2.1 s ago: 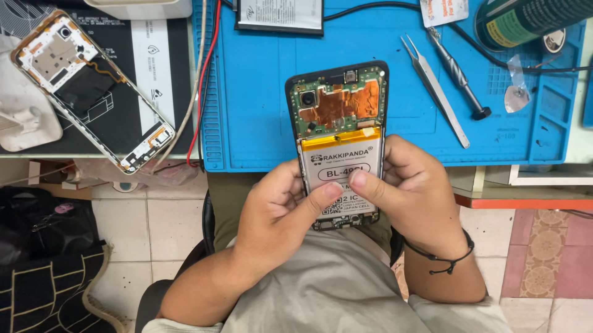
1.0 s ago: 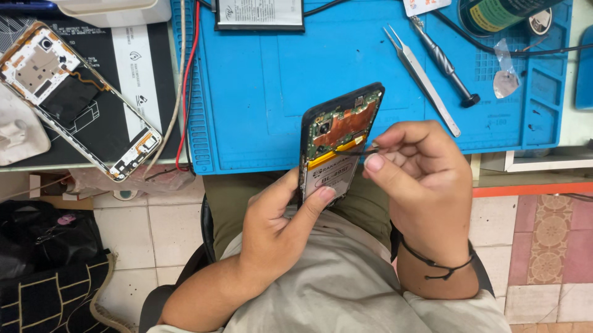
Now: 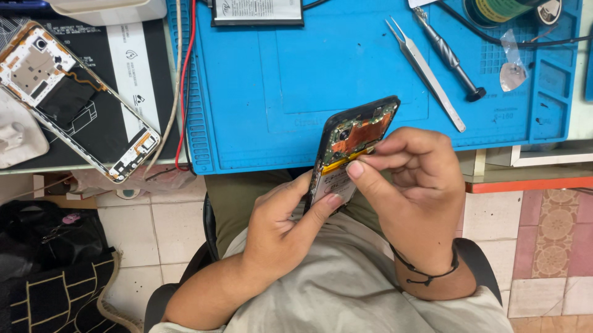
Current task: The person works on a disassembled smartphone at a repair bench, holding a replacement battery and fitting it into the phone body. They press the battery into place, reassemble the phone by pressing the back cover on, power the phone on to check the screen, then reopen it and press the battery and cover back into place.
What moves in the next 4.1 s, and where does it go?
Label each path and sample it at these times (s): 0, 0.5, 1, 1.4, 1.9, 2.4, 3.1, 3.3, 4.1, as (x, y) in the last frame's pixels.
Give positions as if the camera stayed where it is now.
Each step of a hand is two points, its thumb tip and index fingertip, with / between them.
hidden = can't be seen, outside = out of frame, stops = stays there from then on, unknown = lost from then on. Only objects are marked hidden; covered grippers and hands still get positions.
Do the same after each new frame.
black itel smartphone with exposed battery: (343, 162) (346, 178) (333, 185) (335, 189) (335, 181) (339, 180) (342, 187) (339, 190) (335, 191)
left hand: (335, 200)/(334, 167) (329, 203)/(335, 174) (325, 185)/(324, 177) (329, 195)/(326, 177) (323, 189)/(327, 169) (328, 193)/(326, 170) (334, 205)/(319, 182) (325, 203)/(317, 184) (324, 200)/(316, 173)
right hand: (355, 168)/(388, 144) (352, 173)/(374, 121) (346, 189)/(350, 146) (350, 190)/(361, 142) (346, 197)/(355, 175) (348, 197)/(357, 178) (349, 194)/(368, 186) (350, 197)/(391, 174) (348, 198)/(370, 162)

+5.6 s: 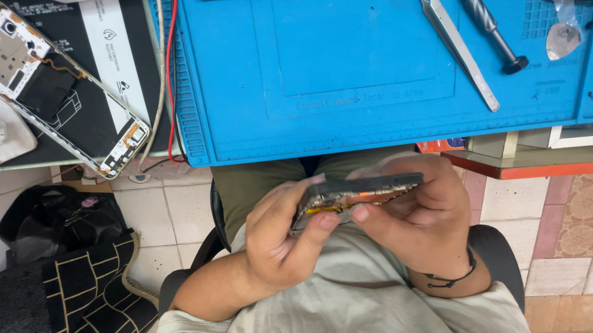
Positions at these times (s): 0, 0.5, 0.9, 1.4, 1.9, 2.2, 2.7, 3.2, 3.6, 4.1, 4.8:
black itel smartphone with exposed battery: (347, 199) (348, 199) (351, 204) (370, 242) (373, 252) (375, 250) (378, 254) (379, 254) (374, 245) (376, 254) (365, 196)
left hand: (332, 215)/(318, 182) (338, 212)/(320, 183) (337, 217)/(321, 186) (347, 251)/(338, 220) (345, 262)/(354, 243) (346, 266)/(353, 239) (353, 269)/(358, 248) (354, 268)/(359, 250) (350, 259)/(353, 236) (340, 265)/(353, 249) (351, 242)/(367, 166)
right hand: (358, 209)/(386, 175) (359, 208)/(367, 179) (356, 222)/(366, 188) (375, 259)/(375, 217) (391, 258)/(387, 240) (394, 257)/(390, 237) (398, 259)/(392, 242) (405, 257)/(393, 244) (394, 250)/(387, 235) (398, 261)/(388, 243) (388, 194)/(384, 158)

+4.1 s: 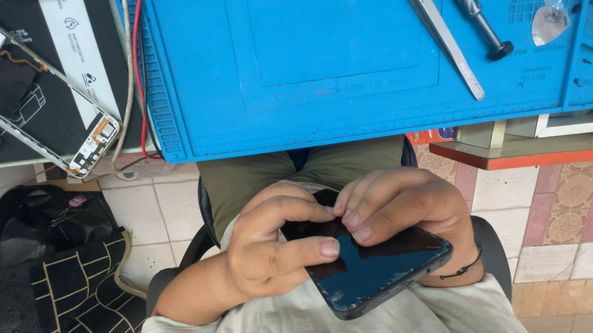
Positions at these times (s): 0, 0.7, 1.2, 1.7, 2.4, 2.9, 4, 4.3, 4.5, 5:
black itel smartphone with exposed battery: (356, 250) (345, 189) (350, 182) (350, 184) (334, 175) (333, 176) (332, 177) (333, 179) (325, 175) (324, 177)
left hand: (320, 262)/(332, 245) (330, 237)/(348, 158) (332, 244)/(351, 146) (336, 243)/(346, 143) (345, 239)/(314, 130) (343, 242)/(315, 131) (338, 244)/(324, 140) (340, 245)/(319, 150) (333, 243)/(315, 146) (333, 243)/(313, 147)
right hand: (377, 256)/(368, 238) (369, 186)/(364, 149) (369, 179)/(361, 138) (363, 188)/(360, 130) (363, 167)/(384, 137) (344, 183)/(352, 161) (343, 186)/(349, 166) (341, 193)/(350, 171) (339, 201)/(348, 171) (322, 221)/(339, 162)

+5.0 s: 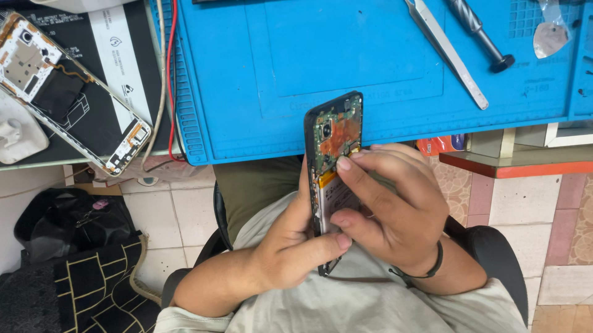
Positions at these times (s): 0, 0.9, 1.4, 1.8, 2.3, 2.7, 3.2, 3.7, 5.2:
black itel smartphone with exposed battery: (332, 178) (326, 136) (330, 137) (333, 137) (336, 139) (335, 140) (326, 141) (327, 142) (322, 139)
left hand: (340, 242)/(322, 151) (361, 205)/(319, 126) (361, 205)/(329, 131) (362, 206)/(332, 136) (365, 209)/(335, 137) (365, 207)/(334, 137) (363, 207)/(320, 131) (363, 205)/(323, 134) (360, 202)/(321, 130)
right hand: (329, 218)/(345, 164) (364, 191)/(387, 140) (362, 180)/(384, 140) (364, 183)/(382, 146) (366, 188)/(385, 155) (365, 187)/(385, 154) (362, 176)/(377, 140) (361, 178)/(374, 143) (356, 178)/(370, 147)

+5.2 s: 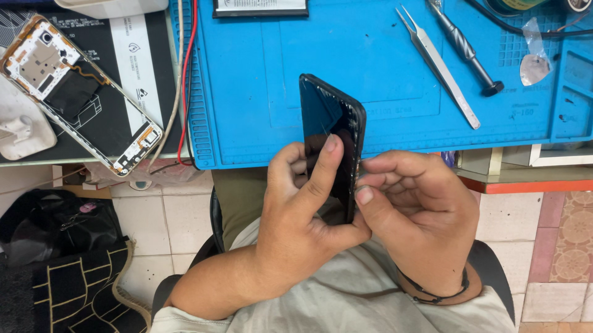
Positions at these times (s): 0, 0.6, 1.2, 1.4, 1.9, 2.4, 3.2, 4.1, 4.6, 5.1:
black itel smartphone with exposed battery: (333, 152) (333, 152) (332, 151) (332, 149) (331, 150) (335, 149) (331, 140) (336, 140) stops
left hand: (365, 213)/(336, 143) (366, 213)/(337, 143) (365, 213)/(336, 141) (366, 211)/(337, 141) (365, 214)/(336, 140) (367, 214)/(338, 138) (365, 199)/(272, 100) (361, 203)/(303, 84) (363, 204)/(304, 89) (364, 204)/(304, 89)
right hand: (363, 190)/(378, 161) (365, 191)/(377, 162) (364, 190)/(376, 161) (364, 189)/(379, 159) (364, 189)/(377, 161) (368, 190)/(378, 163) (359, 176)/(371, 142) (366, 165)/(378, 135) (366, 165)/(377, 138) (368, 168)/(378, 142)

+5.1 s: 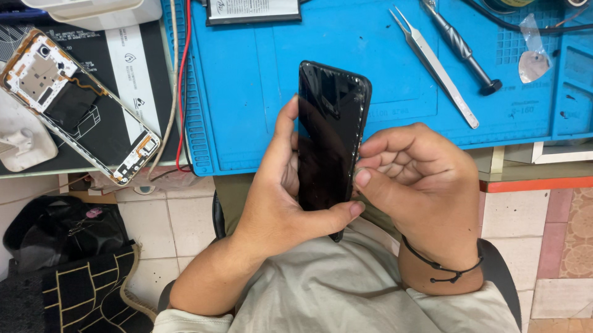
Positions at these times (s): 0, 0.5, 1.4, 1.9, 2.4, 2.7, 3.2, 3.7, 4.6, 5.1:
black itel smartphone with exposed battery: (330, 148) (332, 148) (331, 149) (333, 148) (331, 147) (331, 147) (334, 140) (343, 120) (328, 69) (328, 81)
right hand: (361, 174)/(369, 148) (361, 173)/(370, 149) (360, 174)/(368, 151) (361, 171)/(370, 149) (360, 171)/(367, 147) (360, 171)/(367, 147) (367, 164)/(376, 142) (386, 152)/(393, 134) (365, 110)/(378, 57) (362, 117)/(372, 60)

